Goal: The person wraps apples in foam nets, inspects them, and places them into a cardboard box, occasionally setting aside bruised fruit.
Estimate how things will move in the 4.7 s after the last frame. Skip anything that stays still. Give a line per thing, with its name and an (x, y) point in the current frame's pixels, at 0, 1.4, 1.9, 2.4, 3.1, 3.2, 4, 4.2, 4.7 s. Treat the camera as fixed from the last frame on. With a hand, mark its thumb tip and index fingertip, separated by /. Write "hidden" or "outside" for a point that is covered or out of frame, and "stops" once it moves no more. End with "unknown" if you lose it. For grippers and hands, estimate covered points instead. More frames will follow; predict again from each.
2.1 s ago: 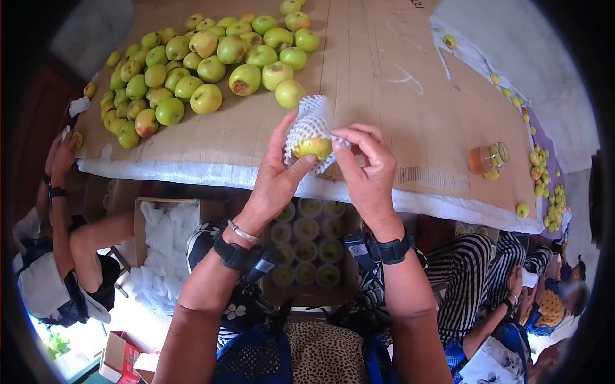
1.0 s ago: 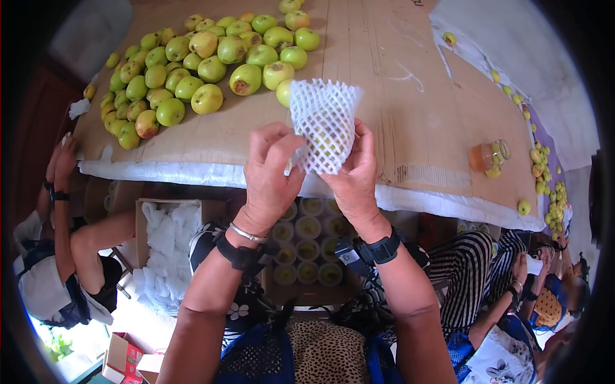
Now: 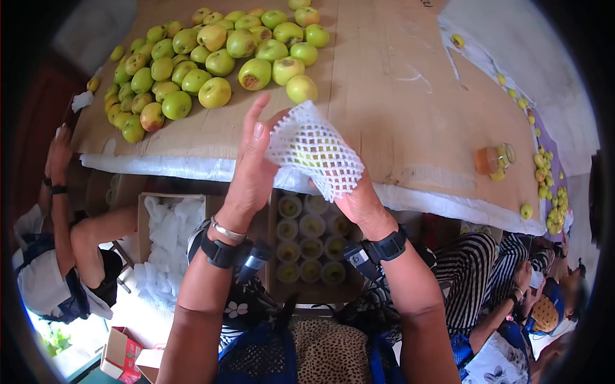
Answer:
yellow-green apple: (312, 154) (301, 153) (301, 157) (304, 163) (300, 159) (293, 155) (310, 162) (314, 172) (297, 158)
white foam net: (313, 151) (295, 159) (310, 160) (311, 165) (308, 158) (304, 153) (310, 157) (312, 170) (297, 171)
left hand: (258, 119)/(270, 97) (267, 129)/(300, 124) (276, 133)/(300, 129) (275, 132)/(297, 130) (273, 127)/(295, 123) (269, 125)/(290, 121) (289, 137)/(298, 142) (302, 146)/(309, 157) (270, 132)/(300, 122)
right hand: (326, 164)/(320, 137) (313, 168)/(322, 145) (324, 183)/(331, 151) (317, 178)/(325, 153) (314, 174)/(323, 141) (318, 164)/(330, 133) (304, 172)/(324, 127) (304, 185)/(322, 141) (331, 154)/(327, 139)

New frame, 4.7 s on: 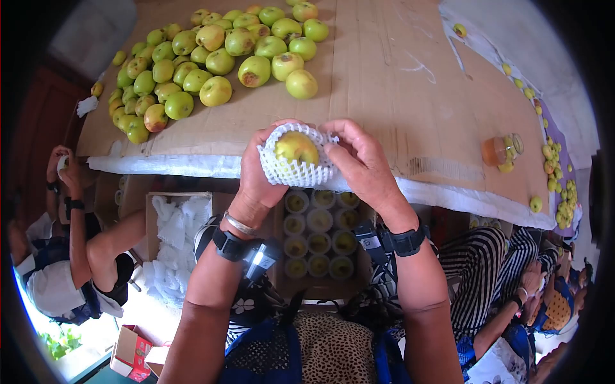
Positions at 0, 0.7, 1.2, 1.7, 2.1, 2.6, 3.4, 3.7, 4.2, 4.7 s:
yellow-green apple: (296, 152) (291, 138) (275, 133) (284, 146) (298, 151) (287, 144) (309, 146) (300, 162) (298, 152) (314, 164)
white foam net: (296, 165) (288, 149) (276, 143) (284, 150) (299, 155) (288, 148) (307, 147) (299, 162) (299, 155) (310, 172)
left hand: (268, 127)/(297, 116) (266, 125)/(275, 123) (239, 128)/(265, 110) (247, 131)/(269, 115) (263, 133)/(285, 121) (249, 136)/(277, 120) (253, 124)/(278, 110) (274, 130)/(300, 131) (275, 126)/(299, 126) (284, 125)/(323, 130)
right hand: (329, 146)/(325, 132) (295, 171)/(302, 151) (291, 175)/(296, 166) (317, 142)/(317, 129) (336, 130)/(331, 124) (274, 193)/(334, 115) (293, 175)/(320, 108) (288, 184)/(302, 130) (287, 188)/(303, 117) (297, 175)/(295, 134)

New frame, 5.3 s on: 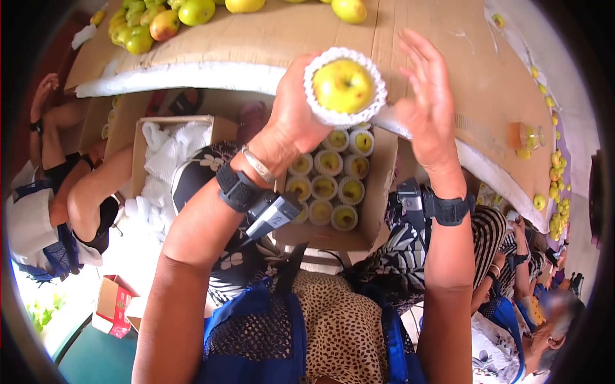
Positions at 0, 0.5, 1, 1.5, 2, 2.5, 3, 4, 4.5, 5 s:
yellow-green apple: (343, 86) (355, 100) (360, 169) (369, 125) (367, 118) stops
white foam net: (344, 88) (356, 100) (360, 171) (370, 126) (366, 120) stops
left hand: (309, 51)/(344, 52) (320, 63)/(344, 66) (270, 32)/(296, 29) (256, 38)/(277, 37) (271, 39)/(291, 42) (286, 36)/(298, 41) (278, 23)/(285, 25) (175, 256)/(173, 250) (204, 190)/(207, 179) (182, 201)/(181, 201)
right hand: (380, 92)/(403, 45) (363, 106)/(353, 99) (362, 170)/(360, 171) (369, 123)/(371, 129) (361, 129)/(363, 119) (373, 122)/(372, 119) (376, 132)/(366, 139) (319, 206)/(313, 190) (321, 202)/(312, 190) (336, 197)/(337, 189)

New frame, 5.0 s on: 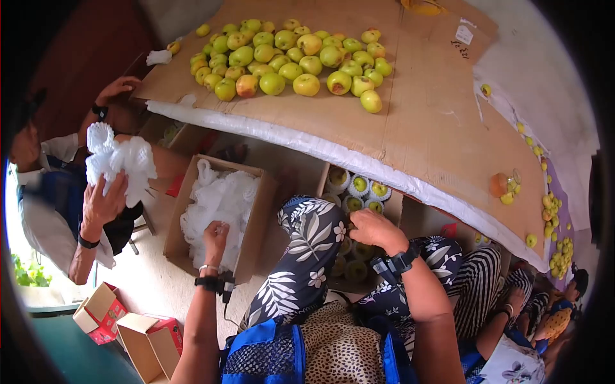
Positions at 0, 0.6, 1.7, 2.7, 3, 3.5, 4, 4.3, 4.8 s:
white foam net: hidden (362, 165) (392, 141) (382, 124) (374, 124) (385, 134) (371, 107) (385, 120) (396, 116)
left hand: (228, 226)/(226, 227) (370, 189)/(365, 172) (389, 137)/(388, 128) (361, 119)/(362, 118) (351, 116)/(352, 117) (359, 129)/(356, 119) (344, 110)/(354, 109) (355, 118)/(363, 114) (380, 130)/(365, 98)
right hand: (356, 230)/(356, 226) (374, 171)/(369, 167) (403, 130)/(399, 127) (395, 131)/(407, 121) (379, 137)/(380, 134) (410, 126)/(413, 114) (427, 122)/(427, 116) (391, 125)/(391, 119) (398, 128)/(407, 116)

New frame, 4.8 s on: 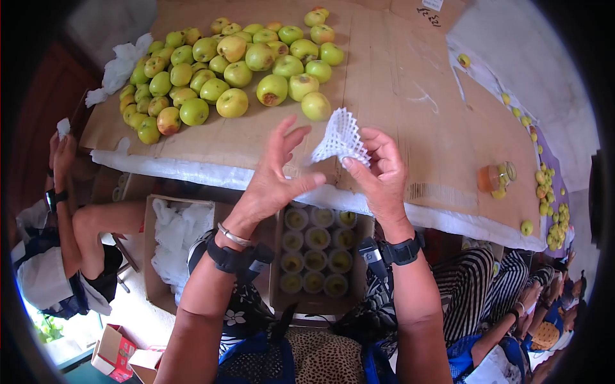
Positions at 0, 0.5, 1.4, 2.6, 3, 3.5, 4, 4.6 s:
white foam net: (341, 140) (329, 174) (343, 192) (215, 133) (226, 116) (287, 124) (280, 123) (296, 147)
yellow apple with dark spots: (315, 107) (315, 107) (315, 107) (310, 109) (302, 143) (340, 154) (297, 238) (293, 219)
left hand: (317, 169)/(295, 118) (332, 202)/(337, 185) (350, 218)/(352, 205) (221, 119)/(227, 115) (224, 124)/(235, 116) (274, 143)/(272, 132) (261, 137)/(264, 121) (278, 159)/(285, 147)
right hand: (345, 157)/(359, 136) (311, 210)/(322, 143) (368, 134)/(353, 131) (308, 115)/(323, 105) (302, 154)/(322, 120) (368, 149)/(338, 145) (326, 228)/(296, 222) (290, 239)/(315, 171)

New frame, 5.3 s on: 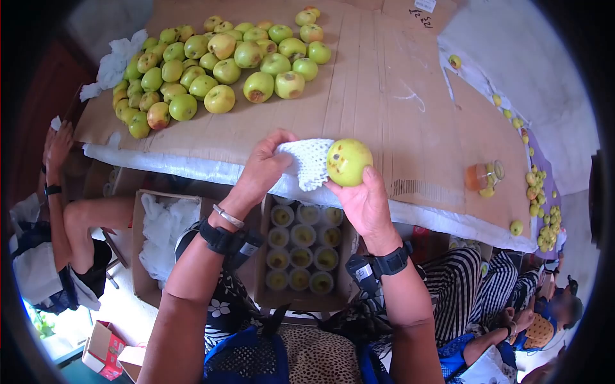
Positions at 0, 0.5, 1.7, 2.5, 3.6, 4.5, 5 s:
white foam net: (307, 161) (319, 147) (316, 148) (299, 139) (308, 142) (308, 167) (283, 156)
yellow apple with dark spots: (349, 162) (351, 146) (333, 158) (300, 153) (307, 151) (297, 158) (281, 157)
left hand: (287, 154)/(295, 145) (320, 166)/(312, 145) (310, 164)/(306, 155) (306, 164)/(289, 121) (300, 167)/(297, 123) (267, 119)/(279, 108) (259, 133)/(289, 130)
right hand: (365, 166)/(345, 145) (363, 150)/(349, 133) (309, 170)/(338, 135) (327, 155)/(327, 144) (306, 165)/(329, 125) (299, 175)/(310, 142) (294, 173)/(320, 136)

